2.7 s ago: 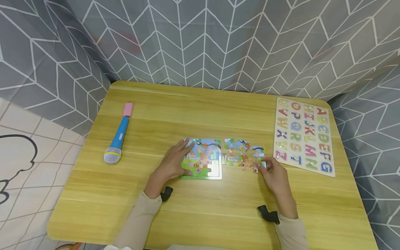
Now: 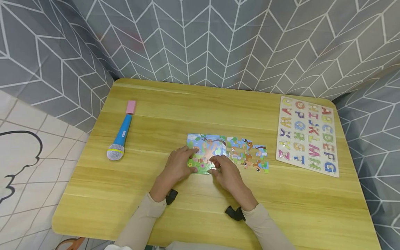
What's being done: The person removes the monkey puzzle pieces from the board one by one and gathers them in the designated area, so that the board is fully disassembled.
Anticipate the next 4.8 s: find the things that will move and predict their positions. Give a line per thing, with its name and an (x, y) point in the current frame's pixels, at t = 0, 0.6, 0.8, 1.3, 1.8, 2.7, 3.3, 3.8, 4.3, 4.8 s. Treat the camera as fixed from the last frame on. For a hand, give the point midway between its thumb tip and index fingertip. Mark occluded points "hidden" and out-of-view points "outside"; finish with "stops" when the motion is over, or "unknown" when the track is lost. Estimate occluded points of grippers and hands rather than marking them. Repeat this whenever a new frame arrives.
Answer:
green corner puzzle piece with yellow and pink flowers: (194, 165) (194, 165) (194, 165) (194, 165) (194, 165) (192, 164) (192, 163) (195, 163) (201, 161) (219, 162)
right hand: (207, 167) (207, 167) (207, 168) (208, 168) (207, 168) (194, 166) (196, 165) (197, 163) (205, 160) (223, 159)

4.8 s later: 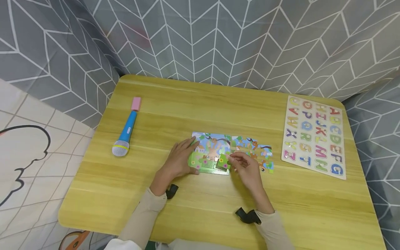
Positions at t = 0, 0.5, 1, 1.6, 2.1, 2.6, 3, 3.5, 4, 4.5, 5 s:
green corner puzzle piece with yellow and pink flowers: (223, 162) (236, 167) (236, 170) (235, 171) (232, 172) hidden hidden hidden hidden hidden hidden
green edge puzzle piece with monkey face and pink flower: (209, 166) (209, 166) (209, 166) (209, 166) (209, 166) (209, 166) (209, 166) (209, 166) (209, 166) (209, 166) (209, 158)
right hand: (227, 158) (239, 164) (238, 167) (238, 167) (227, 161) (212, 160) stops

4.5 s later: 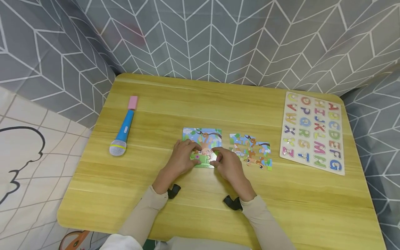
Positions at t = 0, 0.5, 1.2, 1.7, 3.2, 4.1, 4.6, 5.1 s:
green edge puzzle piece with monkey face and pink flower: (201, 159) (201, 158) (200, 157) (200, 158) (200, 160) (200, 159) (203, 158) (210, 163)
left hand: (199, 157) (200, 158) (199, 156) (192, 152) (191, 152) unknown
right hand: (209, 157) (209, 157) (208, 158) (205, 157) (201, 159) (202, 159) (205, 159) (215, 161)

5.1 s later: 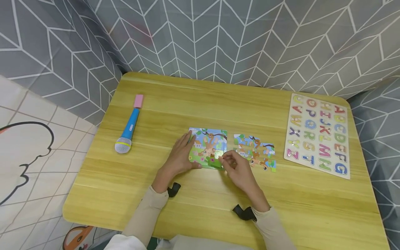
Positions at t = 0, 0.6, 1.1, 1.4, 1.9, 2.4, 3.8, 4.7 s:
green edge puzzle piece with monkey face and pink flower: (214, 162) (246, 166) (254, 170) (253, 170) (252, 170) (251, 169) hidden (253, 169)
right hand: (219, 160) (250, 163) (259, 168) (259, 168) (257, 168) (256, 168) (224, 158) (214, 158)

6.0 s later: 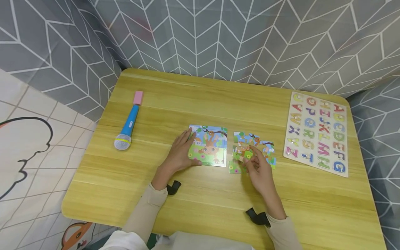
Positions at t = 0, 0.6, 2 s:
green corner puzzle piece with monkey ear and yellow flower: (246, 154) (271, 164) (266, 173)
right hand: (245, 153) (273, 163) (270, 172)

